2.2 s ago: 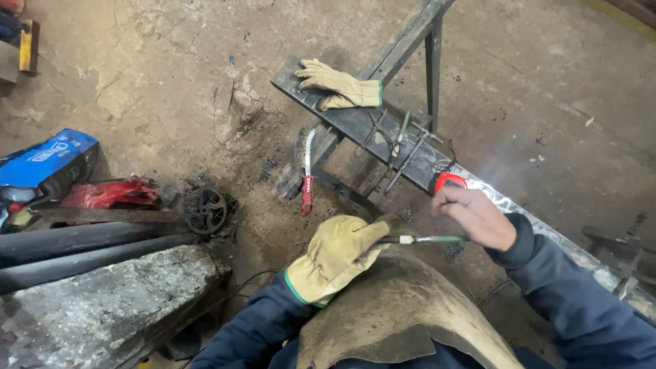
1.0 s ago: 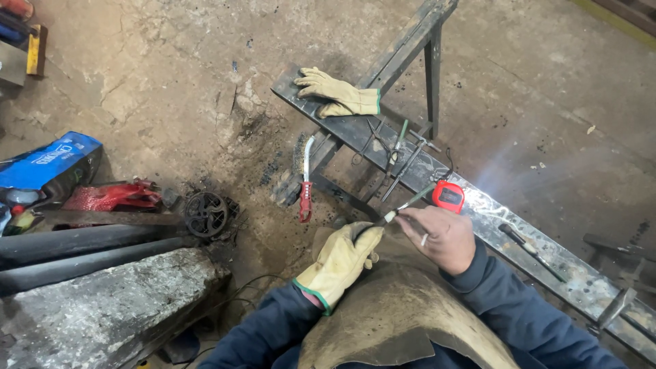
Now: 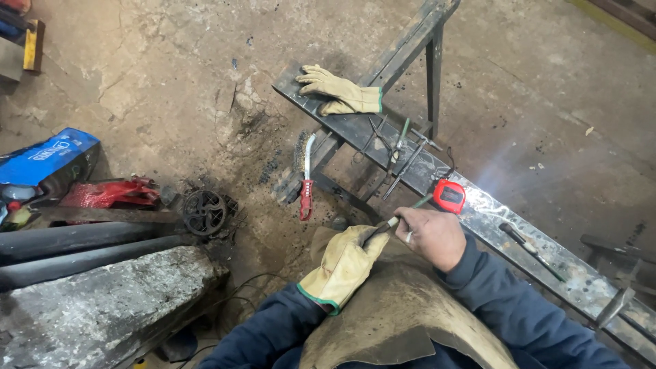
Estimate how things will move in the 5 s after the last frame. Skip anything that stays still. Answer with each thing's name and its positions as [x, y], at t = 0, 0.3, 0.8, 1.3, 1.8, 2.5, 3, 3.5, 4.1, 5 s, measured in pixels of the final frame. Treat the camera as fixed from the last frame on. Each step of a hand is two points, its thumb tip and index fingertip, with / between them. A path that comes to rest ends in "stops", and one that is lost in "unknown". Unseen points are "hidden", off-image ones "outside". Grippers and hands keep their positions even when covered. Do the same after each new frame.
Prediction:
metal rod with green end and white tape band: [395, 220] [394, 221] [394, 241] [398, 243] [353, 196] [332, 171] [316, 176] [311, 172] [338, 169] [353, 183]
dark metal scissors: [376, 132] [376, 132] [376, 132] [376, 132] [376, 132] [363, 184] [343, 194] [319, 207] [358, 201] [391, 223]
scrap of white tape: [408, 237] [423, 241] [417, 260] [424, 248] hidden hidden hidden [375, 130] stops
left hand: [383, 238]/[380, 233] [382, 239]/[380, 237] [387, 249]/[379, 251] [388, 247]/[380, 251] [350, 222]/[354, 227] [340, 200]/[346, 193] [324, 199]/[333, 200] [316, 196]/[331, 197] [342, 198]/[354, 197] [365, 213]/[374, 211]
right hand: [401, 227]/[397, 213] [407, 230]/[400, 214] [419, 249]/[403, 232] [411, 246]/[403, 237] [397, 172]/[409, 167] [373, 195]/[379, 188] [381, 147]/[379, 138] [385, 139]/[378, 123] [364, 220]/[374, 211] [418, 242]/[410, 270]

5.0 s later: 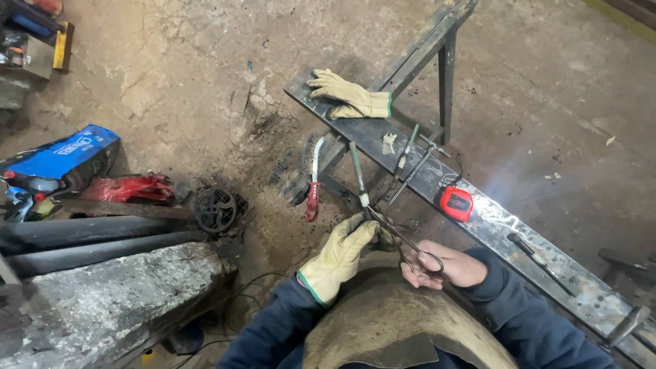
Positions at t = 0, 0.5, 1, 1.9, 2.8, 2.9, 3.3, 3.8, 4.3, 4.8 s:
metal rod with green end and white tape band: [363, 195] [365, 196] [364, 197] [371, 200] [374, 205] [373, 204] [374, 203] [377, 209] [378, 208] [383, 217]
left hand: [374, 226]/[383, 223] [376, 226]/[388, 224] [375, 225]/[387, 224] [381, 230]/[387, 228] [385, 231]/[387, 233] [384, 231]/[386, 234] [389, 235]/[392, 236] stops
right hand: [426, 258]/[417, 284] [417, 261]/[414, 284] [416, 260]/[415, 285] [410, 263]/[418, 281] [409, 247]/[422, 280] [405, 250]/[418, 280] [393, 265]/[412, 270] [406, 276]/[431, 274] [400, 271]/[412, 274] [394, 261]/[415, 267]

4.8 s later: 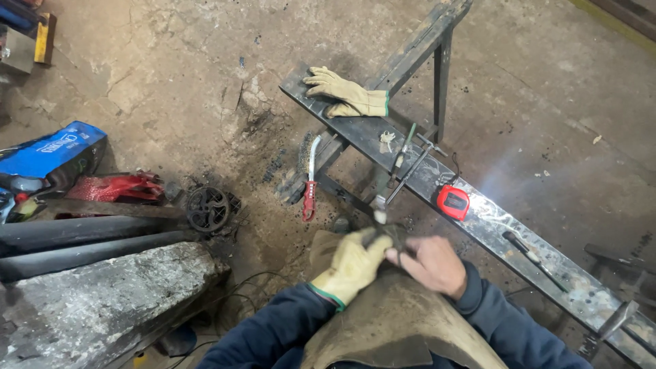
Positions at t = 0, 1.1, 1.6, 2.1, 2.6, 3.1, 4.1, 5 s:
metal rod with green end and white tape band: [379, 214] [367, 206] [367, 205] [368, 206] [369, 206] [366, 208] [328, 201] [378, 226]
dark metal scissors: [398, 244] [391, 235] [391, 235] [391, 235] [391, 236] [391, 231] [361, 125] [354, 134]
left hand: [383, 236]/[386, 235] [381, 233]/[384, 231] [381, 232]/[385, 232] [381, 232]/[384, 231] [382, 233]/[382, 233] [380, 235]/[381, 237] [337, 248]/[335, 229] [370, 237]/[367, 248]
right hand: [390, 258]/[410, 264] [395, 262]/[423, 260] [392, 262]/[414, 260] [394, 263]/[417, 259] [398, 262]/[422, 259] [407, 257]/[423, 256] [385, 126]/[388, 126] [399, 237]/[389, 224]

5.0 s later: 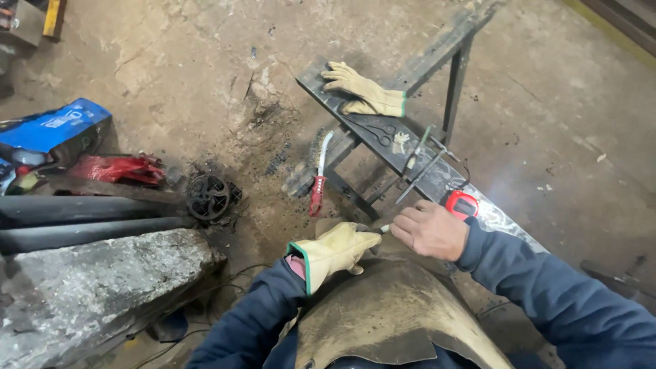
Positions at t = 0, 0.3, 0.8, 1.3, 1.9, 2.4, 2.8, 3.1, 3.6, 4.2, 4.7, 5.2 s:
metal rod with green end and white tape band: [386, 228] [391, 231] [393, 238] [396, 256] [398, 245] [402, 248] [401, 246] [401, 244] [400, 239] [397, 216] [389, 216] [380, 209]
left hand: [378, 239]/[374, 249] [380, 244]/[375, 256] [384, 248]/[377, 258] [388, 263]/[383, 268] [388, 256]/[380, 262] [391, 262]/[385, 264] [392, 260]/[386, 263] [393, 256]/[386, 263] [393, 252]/[387, 260] [391, 238]/[387, 234] [383, 240]/[390, 248] [372, 232]/[370, 232]
right hand: [408, 240]/[398, 227] [412, 244]/[403, 232] [415, 250]/[398, 231] [411, 266]/[411, 254] [408, 249]/[406, 241] [412, 254]/[411, 246] [411, 252]/[410, 243] [413, 250]/[410, 242] [414, 246]/[408, 234] [402, 222]/[396, 222] [396, 221]/[392, 222] [406, 222]/[402, 209]

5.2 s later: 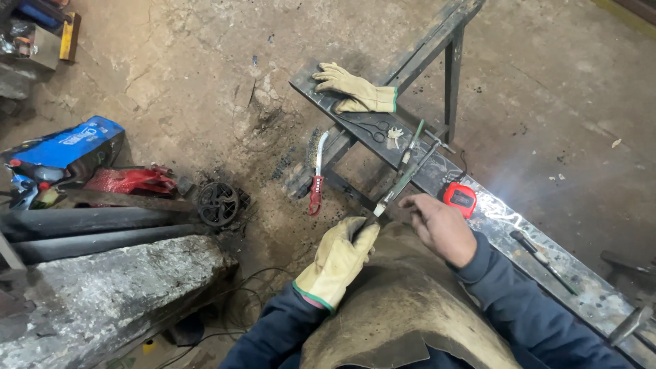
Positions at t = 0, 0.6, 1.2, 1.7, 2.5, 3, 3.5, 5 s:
metal rod with green end and white tape band: [382, 206] [385, 213] [387, 231] [388, 221] [390, 215] [392, 221] [393, 221] [329, 174]
dark metal scissors: [371, 129] [371, 129] [371, 129] [371, 129] [371, 129] [371, 129] [371, 129] [358, 123]
left hand: [375, 228]/[374, 230] [376, 231]/[370, 227] [381, 242]/[366, 242] [377, 238]/[368, 239] [381, 235]/[375, 230] [386, 236]/[376, 238] [386, 237]/[381, 234] [328, 196]/[333, 195]
right hand: [410, 217]/[405, 206] [405, 227]/[398, 215] [409, 232]/[402, 223] [401, 259]/[410, 247] [396, 223]/[393, 207] [395, 224]/[394, 212] [401, 223]/[397, 210] [374, 150]/[386, 136]

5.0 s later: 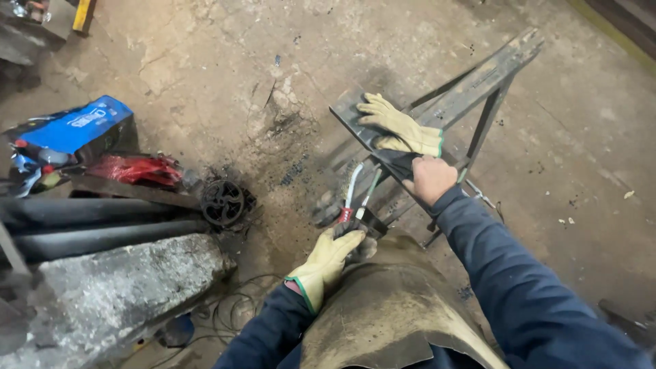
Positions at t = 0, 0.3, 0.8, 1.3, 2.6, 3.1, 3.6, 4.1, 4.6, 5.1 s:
metal rod with green end and white tape band: [362, 209] [370, 192] [404, 199] [428, 219] [434, 229] [430, 233] [442, 246] [440, 238] [435, 240] [432, 241]
dark metal scissors: [400, 161] [401, 174] [413, 234] [462, 264] [477, 275] [475, 276] [478, 275] [480, 280] [476, 283] [474, 286]
left hand: [360, 234]/[364, 231] [371, 214]/[374, 210] [402, 223]/[401, 215] [419, 242]/[418, 232] [426, 250]/[422, 239] [423, 256]/[419, 244] [430, 264]/[423, 249] [428, 256]/[423, 245] [424, 259]/[415, 245] [422, 261]/[418, 253]
right hand: [405, 183]/[420, 170] [402, 195]/[415, 187] [413, 248]/[415, 241] [451, 294]/[477, 280] [467, 302]/[489, 287] [468, 303]/[491, 294] [467, 302]/[492, 304] [472, 308]/[494, 308] [468, 309]/[489, 308] [466, 312]/[488, 313]

